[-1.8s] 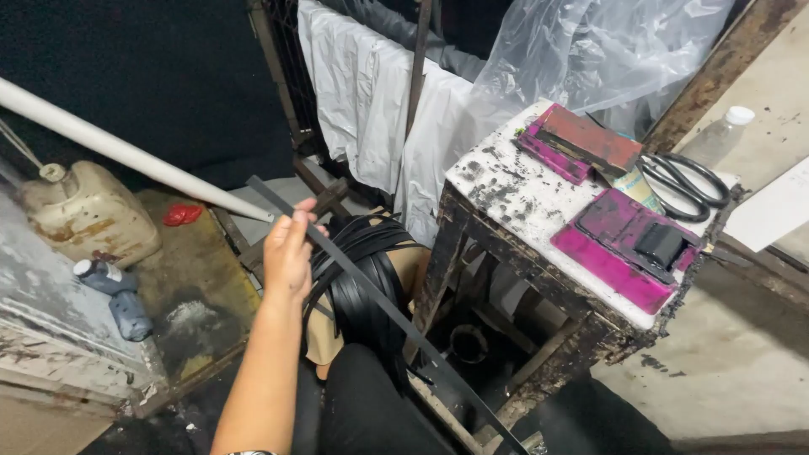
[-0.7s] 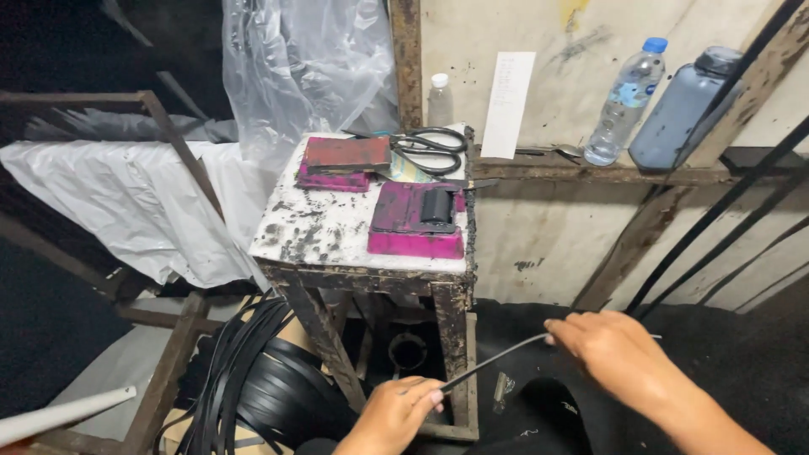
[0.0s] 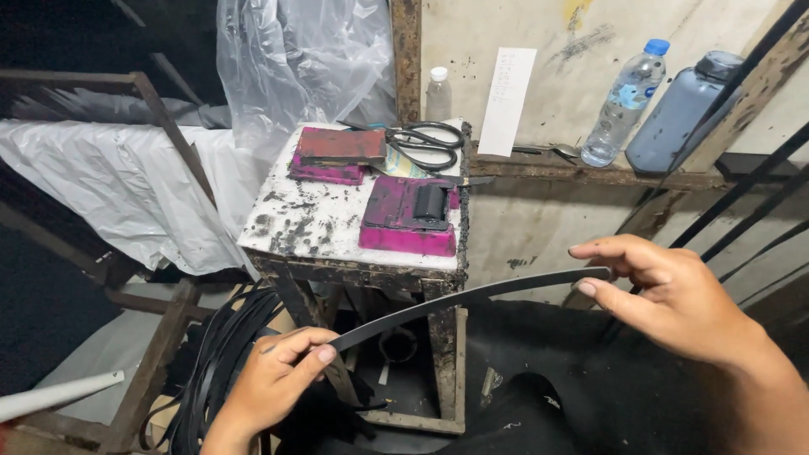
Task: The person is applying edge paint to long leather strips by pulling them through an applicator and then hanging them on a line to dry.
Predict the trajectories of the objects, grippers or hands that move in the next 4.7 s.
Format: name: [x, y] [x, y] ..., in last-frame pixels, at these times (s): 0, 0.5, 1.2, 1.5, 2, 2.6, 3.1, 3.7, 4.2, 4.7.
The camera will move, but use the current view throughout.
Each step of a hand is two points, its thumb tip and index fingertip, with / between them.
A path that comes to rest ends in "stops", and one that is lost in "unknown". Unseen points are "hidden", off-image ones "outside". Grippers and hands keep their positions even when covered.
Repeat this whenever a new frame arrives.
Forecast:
long black leather strip: [423, 308] [403, 307] [342, 165] [342, 116] [367, 111] [332, 103] [286, 95] [239, 124] [248, 192] [317, 197]
left hand: [331, 350]/[342, 348] [316, 349]/[325, 345] [247, 217]/[255, 206] [259, 158]/[266, 143] [302, 140]/[315, 126] [270, 127]/[278, 122] [218, 124]/[226, 119] [173, 142]/[176, 143] [194, 199]/[193, 202] [331, 202]/[336, 182]
right hand: [590, 292]/[579, 256] [570, 288]/[562, 272] [498, 198]/[499, 191] [461, 182]/[466, 172] [440, 181]/[442, 165] [437, 182]/[448, 175] [432, 181]/[434, 173] [426, 189]/[409, 170] [421, 196]/[407, 193] [422, 192]/[413, 192]

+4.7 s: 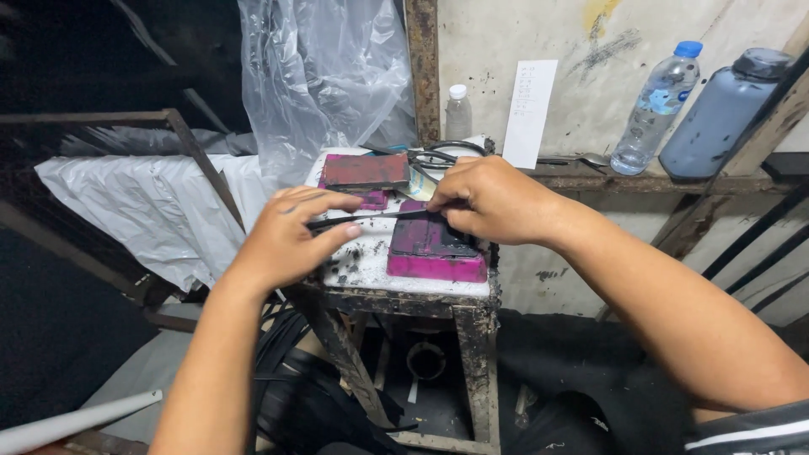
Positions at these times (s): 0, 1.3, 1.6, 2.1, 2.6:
long black leather strip: [341, 221] [297, 225] [301, 225] [445, 211] [451, 216]
left hand: [355, 226]/[359, 205] [439, 212]/[437, 209] [440, 212]/[438, 208] [438, 213]/[436, 209] [434, 218]/[437, 213]
right hand: [445, 211]/[436, 212] [486, 211]/[478, 210] [507, 209]/[499, 211] [552, 216]/[548, 218] [615, 236]/[601, 231]

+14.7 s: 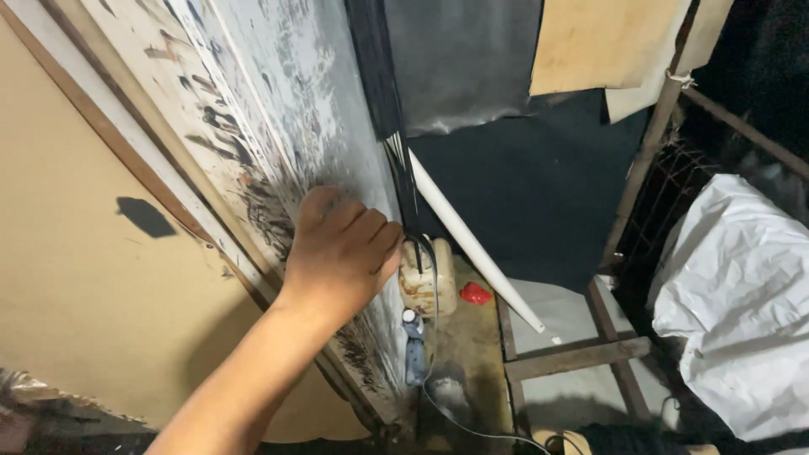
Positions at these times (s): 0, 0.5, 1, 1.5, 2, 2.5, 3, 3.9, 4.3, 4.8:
long black leather strip: [434, 348] [440, 254] [467, 149] [508, 141] [502, 128] [494, 119] [486, 114] [467, 83] [450, 61] [418, 50]
left hand: [397, 230]/[388, 237] [412, 117]/[398, 122] [416, 48]/[417, 76] [489, 16]/[480, 29] outside outside outside outside outside outside

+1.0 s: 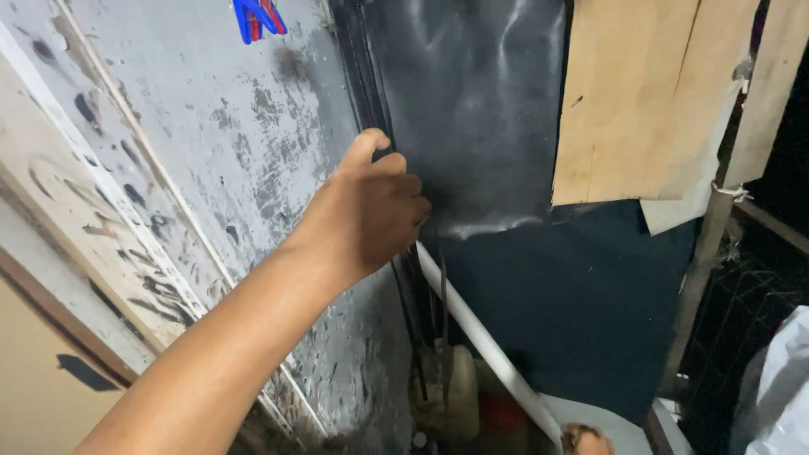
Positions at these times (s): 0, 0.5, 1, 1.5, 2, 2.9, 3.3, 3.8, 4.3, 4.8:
long black leather strip: [444, 322] [501, 304] [499, 280] [491, 265] [481, 259] [455, 229] [435, 208] [401, 195] [389, 190] [382, 187]
bunch of blue and red clothespins: [258, 15] [258, 15] [258, 15] outside outside [189, 5] stops
left hand: [386, 207]/[387, 234] [477, 166]/[466, 179] [449, 104]/[414, 114] outside outside [266, 20]/outside outside outside outside outside
right hand: [572, 419]/[564, 423] [516, 205]/[521, 194] [482, 173]/[485, 169] [476, 151]/[477, 141] [470, 138]/[473, 129] [415, 102]/[416, 97] [372, 68]/[366, 52] [338, 43]/[331, 32] [331, 41]/[319, 30] [331, 44]/[324, 36]

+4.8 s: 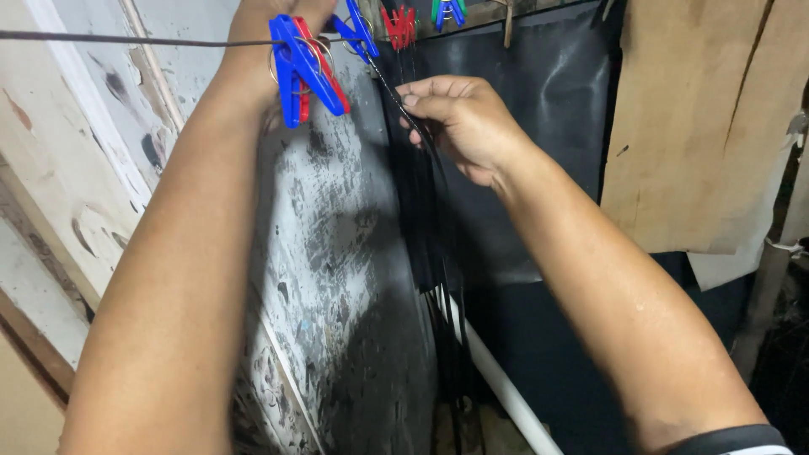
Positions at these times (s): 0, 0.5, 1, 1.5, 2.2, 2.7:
long black leather strip: [455, 265] [439, 268] [424, 281] [417, 276] [411, 276] [416, 293]
left hand: [344, 4]/[334, 17] [340, 13]/outside [341, 12]/[343, 2] [338, 24]/[337, 6] [323, 48]/[316, 11] [369, 148]/[326, 112]
right hand: [405, 106]/[396, 96] [436, 196]/[413, 206] [449, 289]/[429, 299] [446, 317]/[425, 325] [448, 317]/[422, 333] [453, 322]/[426, 340]

